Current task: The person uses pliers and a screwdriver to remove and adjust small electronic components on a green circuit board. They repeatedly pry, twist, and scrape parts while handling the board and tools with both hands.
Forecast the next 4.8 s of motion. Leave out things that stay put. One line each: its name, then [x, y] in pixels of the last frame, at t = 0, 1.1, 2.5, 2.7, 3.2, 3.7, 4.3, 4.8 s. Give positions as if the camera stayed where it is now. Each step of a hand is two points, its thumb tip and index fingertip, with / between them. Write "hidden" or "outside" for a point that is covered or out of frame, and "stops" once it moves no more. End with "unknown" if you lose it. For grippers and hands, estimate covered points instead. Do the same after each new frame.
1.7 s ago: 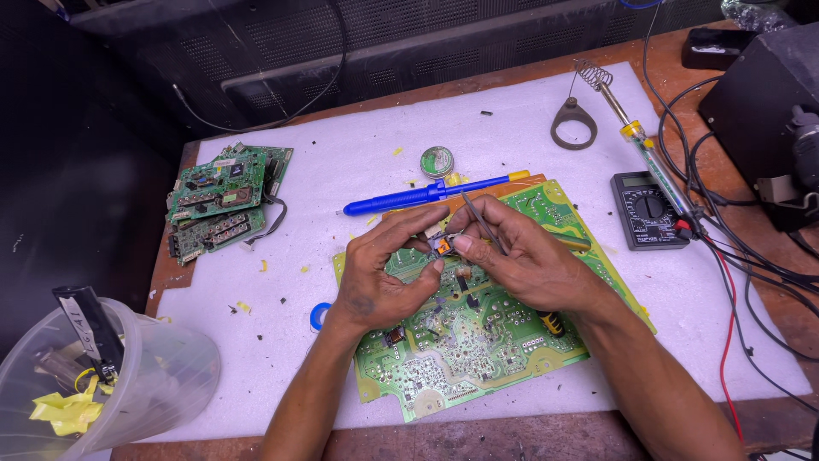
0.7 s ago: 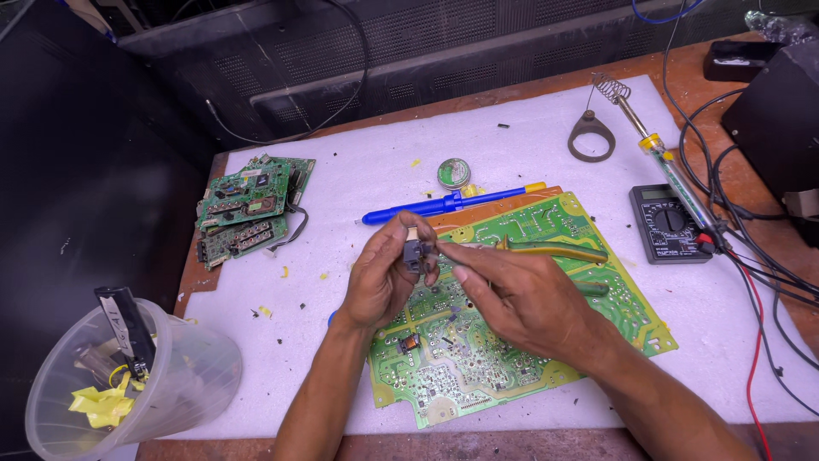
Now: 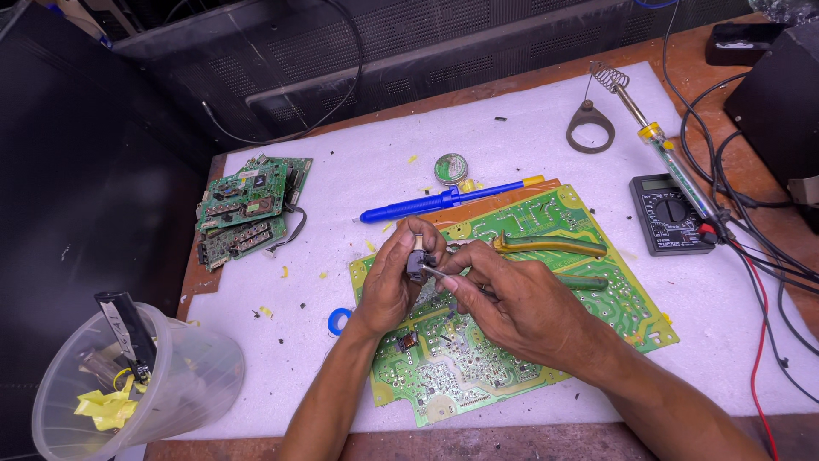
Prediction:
small black component with copper coil: [417, 262] [424, 256] [416, 243] [417, 246] [430, 261] [421, 265] [413, 241] [424, 250]
screwdriver with black and yellow handle: [484, 295] [490, 288] [493, 280] [493, 281] [498, 282] [502, 296] [498, 296] [498, 286]
left hand: [408, 233]/[432, 244] [443, 270]/[418, 241] [410, 248]/[408, 227] [416, 255]/[404, 238] [434, 269]/[424, 259] [415, 268]/[420, 254] [410, 249]/[395, 235] [422, 256]/[416, 241]
right hand: [453, 282]/[449, 279] [463, 271]/[439, 239] [460, 269]/[435, 221] [453, 272]/[426, 230] [460, 266]/[426, 244] [464, 271]/[437, 271] [456, 269]/[433, 216] [459, 270]/[431, 236]

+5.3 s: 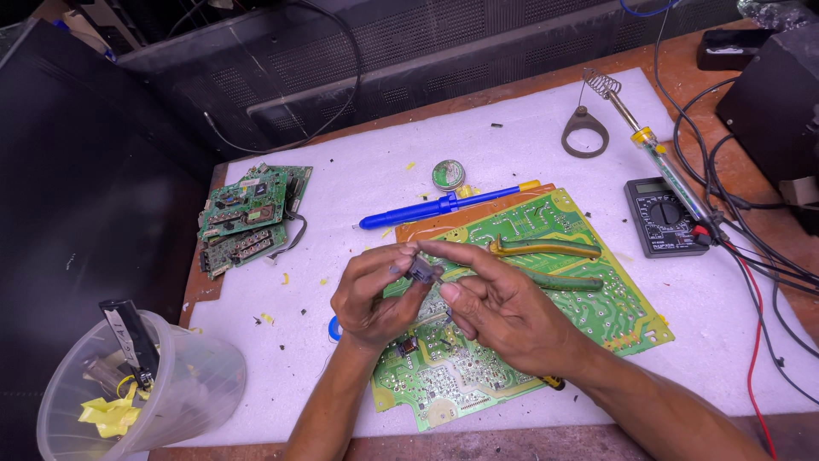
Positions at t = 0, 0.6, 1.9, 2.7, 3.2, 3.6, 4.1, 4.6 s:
small black component with copper coil: [422, 269] [428, 255] [442, 277] [447, 257] [426, 242] [416, 249] [414, 255] [420, 251]
screwdriver with black and yellow handle: [489, 327] [492, 324] [508, 280] [513, 264] [495, 281] [487, 310] [488, 302] [487, 286]
left hand: [428, 278]/[404, 269] [431, 271]/[405, 248] [446, 285]/[441, 290] [444, 269]/[438, 256] [431, 257]/[418, 237] [421, 255]/[397, 252] [416, 259]/[399, 264] [425, 286]/[404, 220]
right hand: [451, 289]/[421, 246] [457, 262]/[443, 252] [457, 276]/[450, 272] [464, 252]/[447, 230] [472, 256]/[446, 214] [453, 287]/[426, 240] [457, 289]/[426, 251] [449, 270]/[420, 246]

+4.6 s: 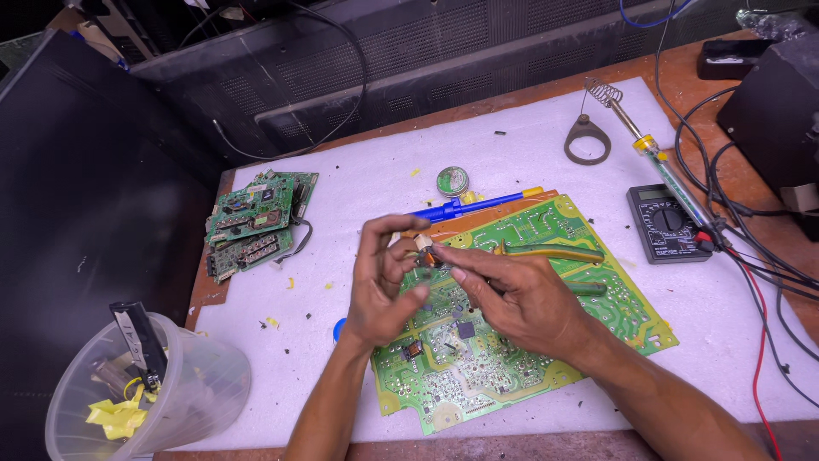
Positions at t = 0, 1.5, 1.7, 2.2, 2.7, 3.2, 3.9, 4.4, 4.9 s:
small black component with copper coil: [427, 254] [430, 239] [429, 245] [442, 264] [438, 263] [430, 251] [434, 251] [447, 261] [455, 261]
screwdriver with black and yellow handle: [493, 288] [497, 264] [496, 272] [496, 280] [507, 284] [502, 284] [506, 295] [509, 301] [509, 301]
left hand: [432, 288]/[411, 224] [430, 251]/[422, 210] [422, 254]/[422, 213] [436, 266]/[436, 227] [432, 260]/[431, 230] [425, 258]/[421, 234] [425, 260]/[414, 245] [435, 272]/[427, 264] [439, 275]/[430, 267]
right hand: [456, 272]/[427, 249] [470, 261]/[447, 236] [469, 271]/[444, 242] [461, 280]/[432, 246] [476, 286]/[443, 252] [465, 275]/[438, 248] [465, 282]/[441, 260] [471, 263]/[452, 245] [473, 271]/[455, 248]

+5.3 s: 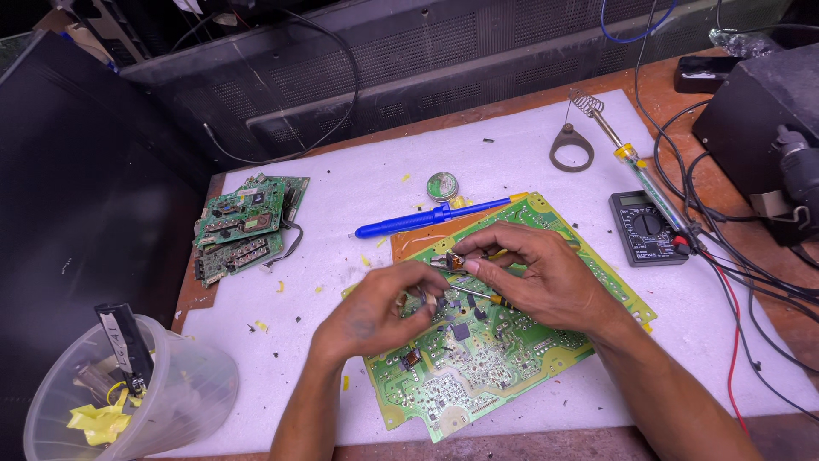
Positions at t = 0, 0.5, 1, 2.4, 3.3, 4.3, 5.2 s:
small black component with copper coil: [456, 262] [441, 273] [449, 268] [452, 266] [458, 260] [445, 276] [435, 281]
left hand: [431, 308]/[444, 286] [451, 285]/[441, 259] [442, 286]/[439, 271] [447, 282]/[439, 267] [426, 278]/[446, 257] [439, 282]/[434, 246] [427, 259]/[434, 239]
right hand: [469, 265]/[453, 246] [453, 281]/[440, 261] [469, 272]/[461, 259] [468, 272]/[450, 251] [474, 259]/[460, 246] [462, 278]/[440, 259] [444, 295]/[425, 280]

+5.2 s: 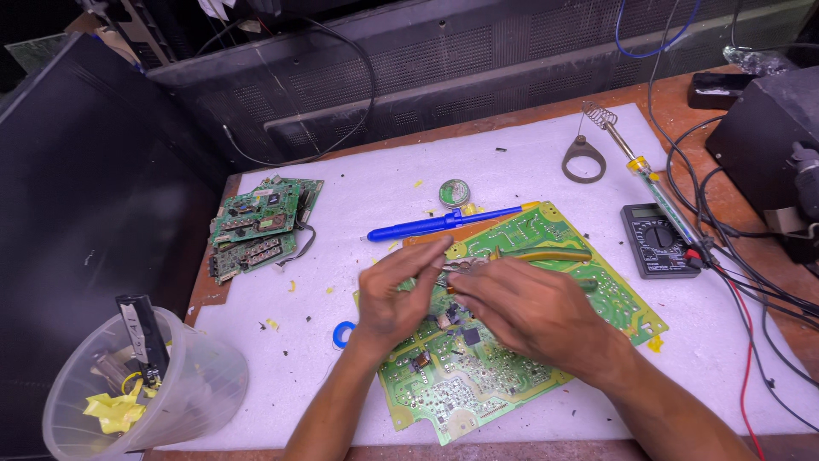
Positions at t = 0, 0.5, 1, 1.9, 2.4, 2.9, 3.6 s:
small black component with copper coil: [452, 282] [446, 288] [455, 277] [471, 270] [462, 274] [469, 275] [476, 266]
left hand: [443, 261]/[451, 241] [446, 270]/[455, 257] [443, 288]/[440, 288] [444, 287]/[458, 285] [433, 273]/[444, 265] [451, 291]/[464, 281] [449, 293]/[445, 303]
right hand: [461, 295]/[442, 281] [466, 315]/[450, 289] [463, 310]/[462, 285] [502, 269]/[482, 245] [480, 298]/[462, 274] [479, 281]/[469, 271] [486, 266]/[480, 255]

